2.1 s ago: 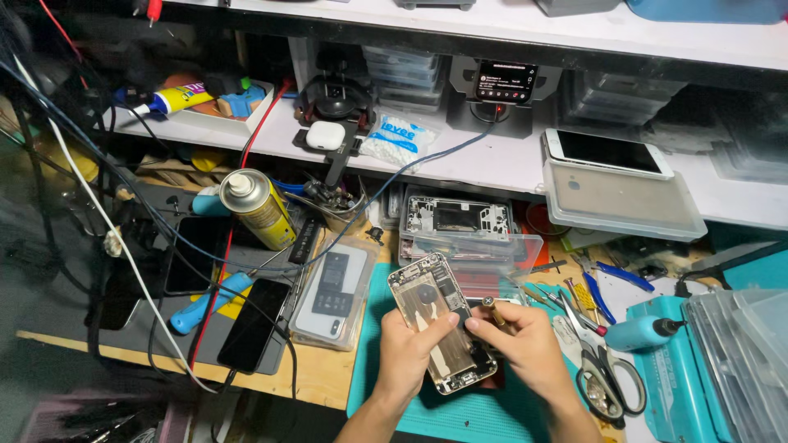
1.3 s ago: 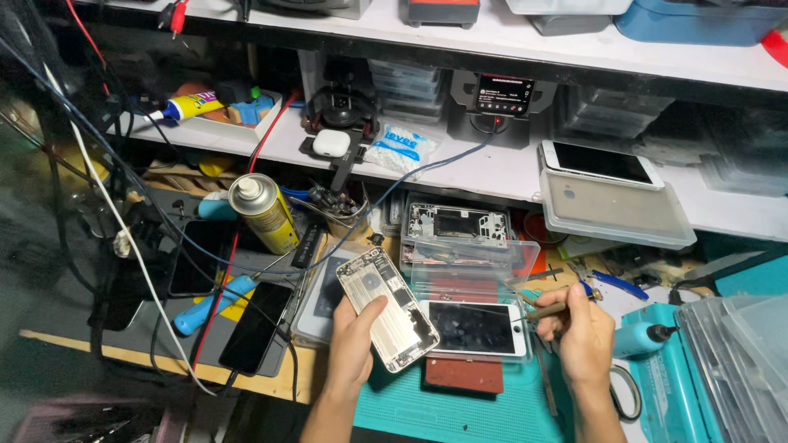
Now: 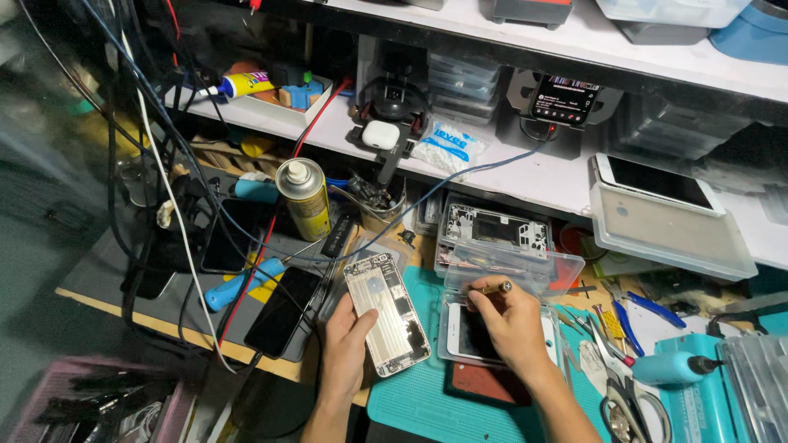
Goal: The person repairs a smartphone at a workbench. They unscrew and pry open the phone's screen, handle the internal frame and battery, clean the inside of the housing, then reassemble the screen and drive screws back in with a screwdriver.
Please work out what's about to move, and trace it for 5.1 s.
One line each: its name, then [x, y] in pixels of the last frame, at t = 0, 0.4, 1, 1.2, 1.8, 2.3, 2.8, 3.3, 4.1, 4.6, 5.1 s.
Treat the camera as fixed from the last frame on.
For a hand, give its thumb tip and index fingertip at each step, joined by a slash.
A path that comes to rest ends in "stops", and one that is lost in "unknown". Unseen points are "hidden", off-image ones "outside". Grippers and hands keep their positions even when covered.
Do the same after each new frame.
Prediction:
open gold phone housing: [387, 314] [388, 309] [449, 335] [473, 334] [450, 318] [440, 319] [439, 320] [442, 322] [447, 321] [438, 316] [441, 313]
gold precision screwdriver: [490, 289] [484, 285] [569, 300] [588, 316] [575, 288] [570, 306] [563, 327] [576, 316] [619, 292] [587, 282] [616, 296]
white phone screen panel: [478, 335] [478, 335] [478, 335] [478, 335] [478, 335] [478, 335] [509, 336] [515, 337] [536, 293] [521, 282] [530, 271]
left hand: [375, 310]/[378, 287] [377, 304]/[381, 282] [438, 328]/[440, 306] [463, 328]/[461, 300] [438, 308]/[437, 284] [427, 308]/[427, 285] [425, 310]/[426, 287] [428, 311]/[428, 288] [433, 311]/[432, 287] [424, 308]/[422, 286] [427, 304]/[427, 286]
right hand: [474, 293]/[474, 288] [469, 290]/[468, 283] [560, 301]/[553, 297] [586, 314]/[577, 311] [568, 287]/[561, 286] [567, 313]/[567, 304] [552, 358]/[554, 309] [571, 351]/[573, 316] [598, 306]/[601, 301] [571, 281]/[578, 271] [612, 282]/[584, 296]

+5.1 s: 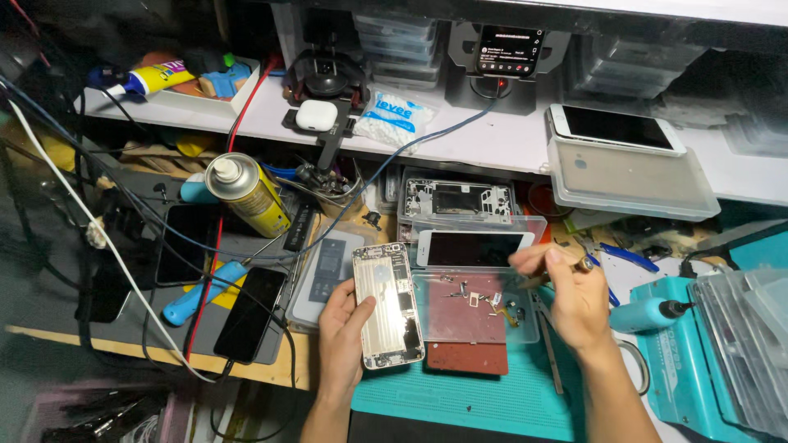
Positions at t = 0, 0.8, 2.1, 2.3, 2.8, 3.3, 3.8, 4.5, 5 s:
open gold phone housing: [388, 305] [392, 301] [459, 327] [459, 327] [459, 327] [459, 330] [447, 326] [435, 329] [432, 329]
gold precision screwdriver: [560, 266] [498, 294] [518, 298] [519, 298] [519, 298] [521, 301] [521, 301] [500, 314] [493, 314]
left hand: [371, 298]/[371, 279] [378, 299]/[369, 278] [462, 320]/[455, 309] [462, 319]/[456, 311] [464, 318]/[458, 311] [464, 320]/[457, 315] [457, 317]/[439, 297] [449, 314]/[425, 289] [448, 314]/[424, 289]
right hand: [554, 251]/[529, 269] [479, 307]/[483, 301] [509, 307]/[511, 292] [508, 308]/[511, 292] [507, 309]/[510, 294] [505, 314]/[507, 299] [508, 311]/[534, 265] [486, 325]/[521, 285] [481, 323]/[511, 285]

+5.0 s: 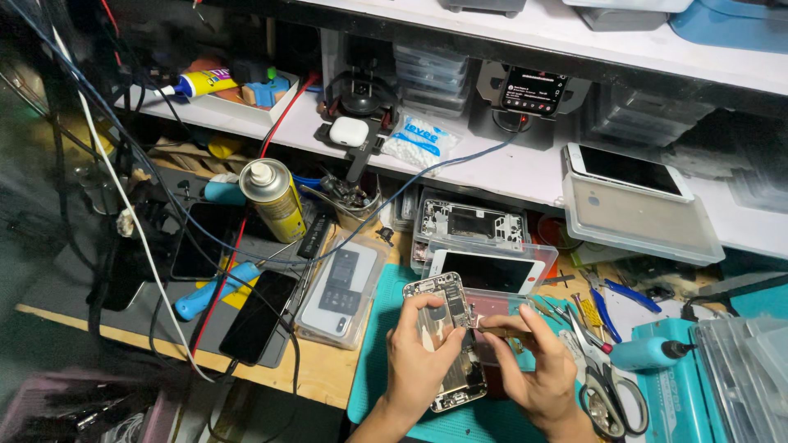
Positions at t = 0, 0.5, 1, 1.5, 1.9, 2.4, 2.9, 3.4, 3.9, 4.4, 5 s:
open gold phone housing: [446, 342] [447, 340] [444, 340] [425, 327] [440, 321] [453, 326] [452, 325] [449, 328] [446, 329] [443, 330] [449, 340]
gold precision screwdriver: [506, 331] [500, 333] [499, 332] [483, 329] [494, 334] [504, 340] [506, 340] [503, 341] [499, 340] [514, 344] [518, 316]
left hand: [461, 328]/[440, 303] [463, 328]/[444, 300] [460, 327]/[441, 298] [438, 318]/[422, 289] [451, 320]/[445, 288] [464, 323]/[462, 289] [461, 324]/[457, 289] [461, 327]/[457, 292] [459, 324]/[451, 289] [458, 321]/[444, 282] [457, 317]/[442, 287]
right hand: [493, 340]/[526, 303] [495, 343]/[508, 309] [506, 340]/[521, 308] [487, 336]/[491, 325] [490, 343]/[495, 326] [499, 339]/[506, 327] [497, 345]/[500, 332] [492, 343]/[498, 329] [490, 343]/[493, 334] [496, 346]/[502, 332] [516, 318]/[503, 313]

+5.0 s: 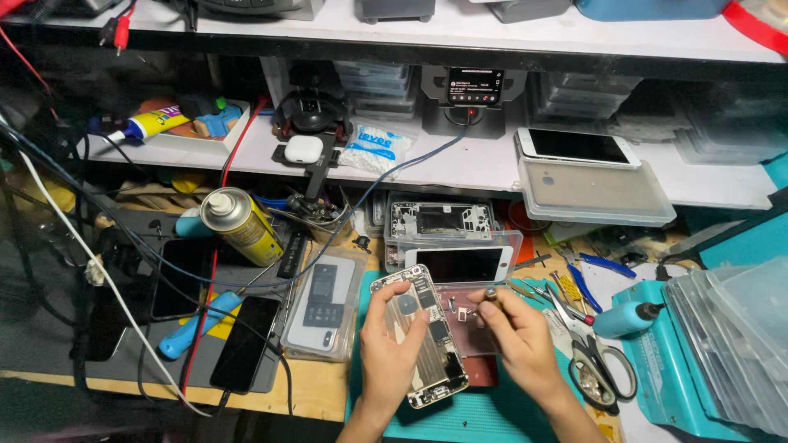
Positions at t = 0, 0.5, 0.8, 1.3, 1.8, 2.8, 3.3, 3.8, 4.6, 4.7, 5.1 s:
open gold phone housing: [420, 336] [442, 349] [444, 353] [442, 358] [450, 344] [368, 304] [374, 306] [394, 308] [415, 327] [418, 330] [417, 340]
gold precision screwdriver: [488, 303] [488, 311] [489, 313] [490, 323] [498, 310] [504, 302] [515, 298] [513, 302] [534, 294] stops
left hand: [425, 313]/[407, 286] [442, 326]/[420, 274] [418, 312]/[421, 292] [415, 315]/[422, 315] [434, 324]/[437, 318] [343, 309]/[339, 287] [351, 310]/[345, 287] [374, 312]/[367, 286] [395, 323]/[383, 295] [396, 323]/[381, 293] [393, 333]/[368, 296]
right hand: [486, 305]/[474, 302] [464, 319]/[457, 311] [467, 323]/[459, 314] [466, 331]/[463, 326] [476, 314]/[469, 306] [495, 315]/[492, 300] [507, 308]/[506, 294] [502, 313]/[504, 304] [524, 301]/[523, 286] [526, 300]/[525, 285] [531, 299]/[531, 285]

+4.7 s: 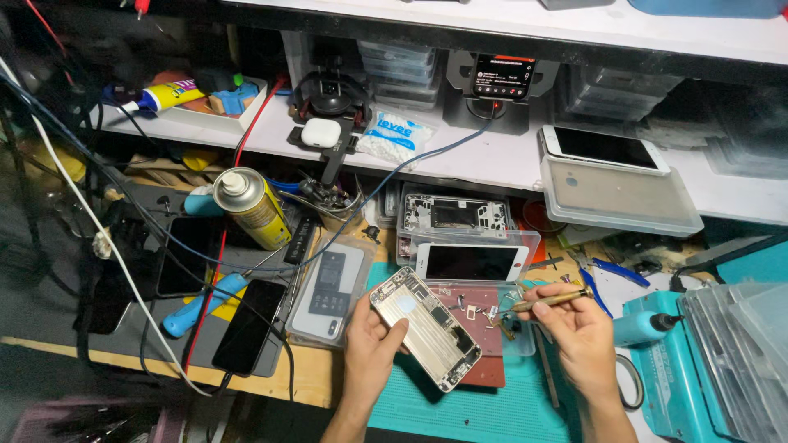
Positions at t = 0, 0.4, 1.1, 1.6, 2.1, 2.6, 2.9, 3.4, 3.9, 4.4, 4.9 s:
open gold phone housing: [425, 329] [424, 338] [423, 337] [423, 337] [423, 337] [423, 337] [423, 337] [426, 339] [424, 340] [407, 321] [421, 309]
gold precision screwdriver: [552, 300] [555, 299] [537, 303] [535, 305] [539, 304] [541, 304] [554, 305] [539, 305] [545, 305] [549, 305] [560, 308]
left hand: [404, 321]/[389, 288] [401, 331]/[376, 291] [484, 328]/[475, 312] [484, 323]/[479, 317] [486, 321]/[483, 317] [482, 319]/[479, 313] [476, 306]/[472, 302] [393, 326]/[371, 311] [404, 345]/[409, 340] [391, 331]/[395, 314] [404, 319]/[410, 306]
right hand: [541, 306]/[541, 290] [546, 305]/[546, 291] [534, 309]/[532, 290] [534, 310]/[532, 292] [535, 308]/[535, 291] [536, 308]/[536, 291] [545, 310]/[544, 294] [531, 308]/[531, 293] [538, 308]/[536, 295] [544, 306]/[540, 296] [559, 307]/[552, 297]

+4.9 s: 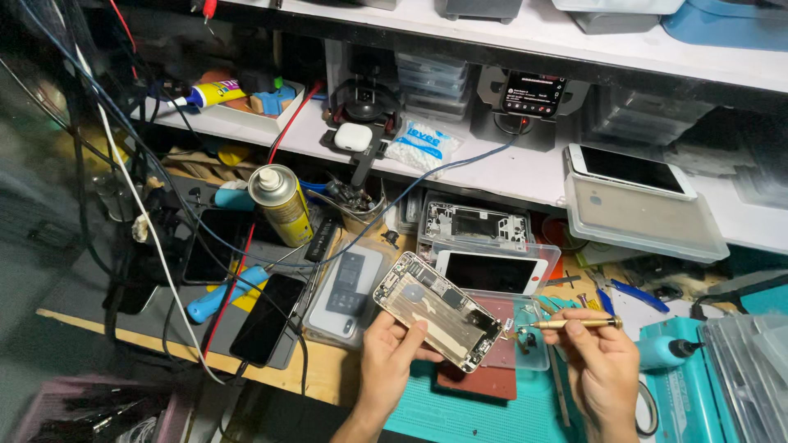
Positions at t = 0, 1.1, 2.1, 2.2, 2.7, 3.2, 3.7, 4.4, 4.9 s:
open gold phone housing: [437, 313] [426, 299] [432, 300] stops
gold precision screwdriver: [575, 324] [520, 338] [523, 335] [525, 333] [537, 336] [532, 337] stops
right hand: [574, 322]/[568, 312] [517, 343]/[541, 316] [511, 337]/[539, 311] [516, 342]/[542, 309] [528, 339]/[557, 306] [526, 340]/[548, 305] [520, 342]/[543, 303] [516, 344]/[540, 307] [515, 344]/[533, 310]

